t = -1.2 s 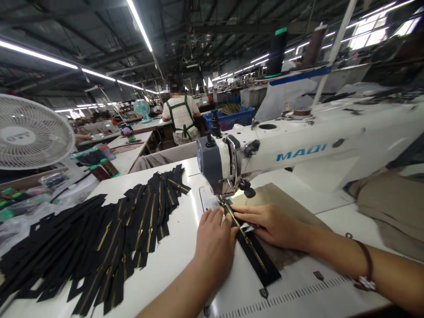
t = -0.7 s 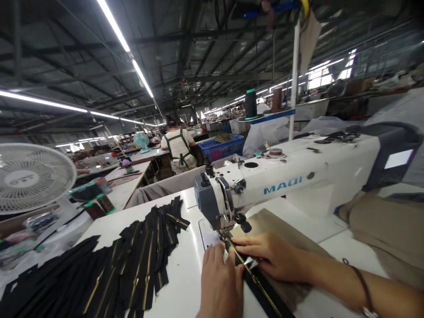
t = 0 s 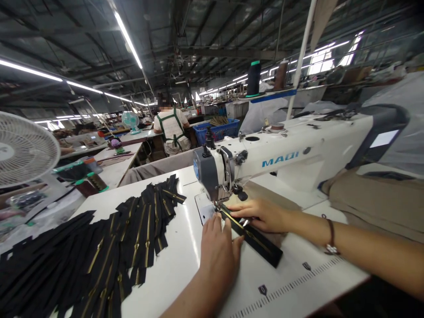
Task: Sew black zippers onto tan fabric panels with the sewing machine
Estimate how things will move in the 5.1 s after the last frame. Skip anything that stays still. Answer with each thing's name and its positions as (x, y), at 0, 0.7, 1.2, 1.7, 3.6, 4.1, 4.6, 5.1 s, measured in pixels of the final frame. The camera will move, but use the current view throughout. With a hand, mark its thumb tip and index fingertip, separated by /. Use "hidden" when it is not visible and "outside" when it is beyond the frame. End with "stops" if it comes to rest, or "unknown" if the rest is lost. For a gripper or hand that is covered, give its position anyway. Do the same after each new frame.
black zipper with gold teeth: (249, 234) (242, 244) (240, 239) (236, 235) (230, 227) (233, 230) (234, 231) (229, 220)
tan fabric panel: (266, 203) (271, 215) (272, 215) (269, 219) (269, 220) (268, 216) (268, 211) (258, 200)
small metal thread snips: (244, 222) (239, 231) (237, 226) (268, 286) (255, 260) (251, 250) (248, 248) (236, 225)
left hand: (236, 239)/(231, 221) (227, 233)/(231, 224) (230, 229)/(230, 221) (237, 270)/(248, 255) (238, 245)/(240, 247) (236, 259)/(237, 249) (238, 253)/(236, 235) (227, 231)/(229, 219)
right hand: (250, 221)/(228, 218) (245, 228)/(226, 219) (241, 225)/(227, 216) (260, 264)/(248, 257) (255, 249)/(238, 250) (249, 243)/(232, 230) (247, 240)/(231, 230) (232, 219)/(223, 216)

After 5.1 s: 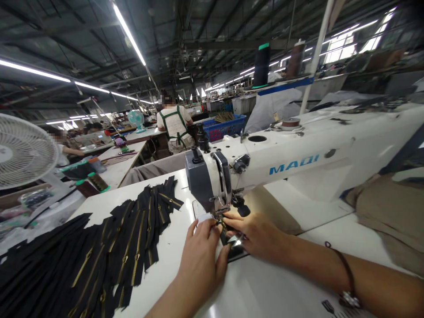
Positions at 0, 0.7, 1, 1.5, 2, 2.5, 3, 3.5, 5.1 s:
black zipper with gold teeth: (229, 233) (228, 234) (225, 233) (223, 225) (221, 222) (222, 221) (220, 220) (222, 219) (235, 217)
tan fabric panel: (264, 210) (264, 211) (264, 215) (259, 208) (257, 204) (257, 203) (256, 202) (266, 208) (284, 272)
small metal thread snips: (237, 239) (247, 254) (253, 261) (244, 247) (237, 237) (237, 233) (235, 232) (237, 237) hidden
left hand: (225, 247)/(229, 232) (224, 249)/(226, 233) (226, 256)/(233, 252) (222, 239)/(226, 238) (219, 229)/(219, 232) (218, 227)/(219, 230) (216, 225)/(218, 230) (212, 229)/(218, 227) (238, 257)/(233, 240)
right hand: (233, 232)/(222, 227) (229, 215)/(228, 221) (243, 254)/(230, 247) (236, 237)/(227, 234) (233, 226)/(223, 222) (234, 223)/(225, 222) (231, 221)/(225, 222) (234, 229)/(234, 227) (228, 220)/(229, 223)

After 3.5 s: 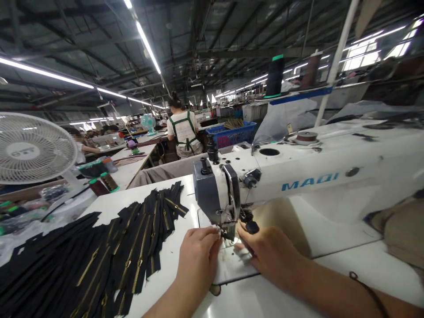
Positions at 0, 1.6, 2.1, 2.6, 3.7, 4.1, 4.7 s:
black zipper with gold teeth: (229, 231) (242, 231) (234, 235) (240, 231) (246, 228) (243, 227) (241, 229)
tan fabric panel: (277, 224) (297, 301) (302, 299) (299, 309) (296, 299) stops
left hand: (217, 241)/(223, 240) (244, 276)/(240, 256) (245, 280)/(238, 257) (244, 274)/(239, 256) (242, 268)/(237, 256) (242, 267)/(236, 256) (242, 273)/(236, 253)
right hand: (241, 244)/(241, 241) (235, 233)/(235, 236) (235, 231)/(237, 235) (234, 230)/(237, 232) (233, 226)/(236, 228) (234, 226)/(236, 229) (241, 229)/(246, 227)

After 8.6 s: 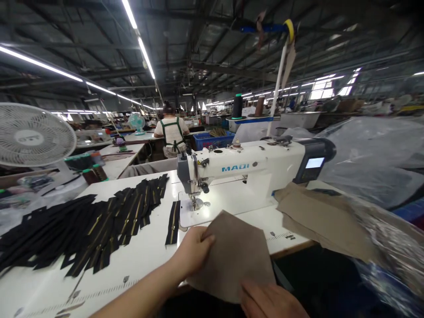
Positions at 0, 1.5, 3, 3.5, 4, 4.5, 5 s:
tan fabric panel: (233, 256) (228, 220) (235, 219) (248, 224) (241, 228) (231, 230) (234, 228)
black zipper with gold teeth: (173, 223) (173, 223) (173, 223) (173, 223) (175, 227) (185, 269) (209, 241)
small metal thread snips: hidden (272, 250) (263, 243) (253, 279) (231, 232) (218, 231) (218, 234)
left hand: (220, 229)/(225, 242) (205, 238)/(203, 242) (207, 239)/(216, 230) (235, 246)/(219, 213) (190, 248)/(188, 204) (175, 279)/(189, 260) (203, 233)/(209, 221)
right hand: (255, 290)/(243, 284) (254, 242)/(259, 250) (261, 242)/(253, 242) (252, 265)/(233, 252) (225, 230)/(213, 217) (209, 230)/(204, 217) (213, 230)/(202, 217)

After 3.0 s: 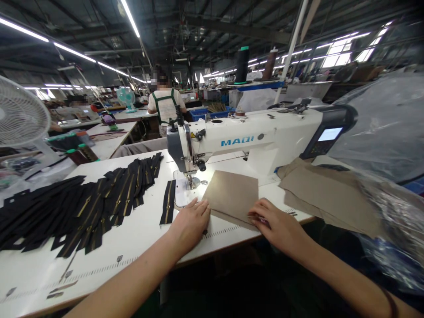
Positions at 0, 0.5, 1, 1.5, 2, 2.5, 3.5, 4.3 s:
tan fabric panel: (232, 198) (246, 202) (239, 206) (228, 209) (231, 206) (227, 200) (230, 207) (226, 208)
black zipper with gold teeth: (168, 202) (168, 202) (169, 207) (181, 246) (205, 219) stops
small metal thread snips: (261, 220) (249, 256) (228, 211) (214, 210) (214, 213) (214, 213) (216, 215) (217, 211)
left hand: (202, 218)/(212, 209) (232, 225)/(216, 192) (184, 228)/(181, 184) (168, 260)/(183, 241) (199, 213)/(205, 201) (199, 207)/(204, 201) (204, 219)/(206, 200) (207, 241)/(204, 196)
right hand: (259, 220)/(251, 219) (248, 242)/(230, 230) (221, 208)/(209, 196) (205, 210)/(199, 196) (209, 209)/(197, 197) (209, 207)/(197, 195) (216, 211)/(201, 199) (207, 221)/(201, 198)

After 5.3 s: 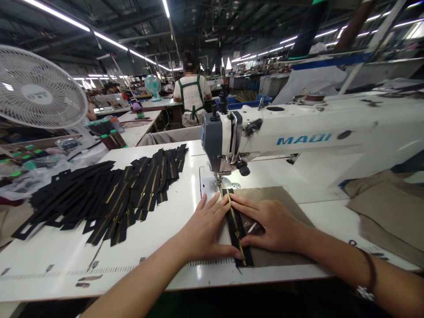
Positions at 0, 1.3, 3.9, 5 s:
tan fabric panel: (272, 224) (266, 214) (261, 212) (270, 223)
black zipper with gold teeth: (237, 230) (233, 220) (232, 228) (236, 229)
black slotted fabric strip: hidden hidden (68, 182) (208, 271)
left hand: (243, 263)/(235, 201) (238, 252)/(231, 208) (67, 193)/(72, 190) (199, 291)/(205, 257)
right hand: (242, 241)/(230, 204) (240, 248)/(228, 202) (240, 240)/(227, 208) (238, 252)/(228, 203)

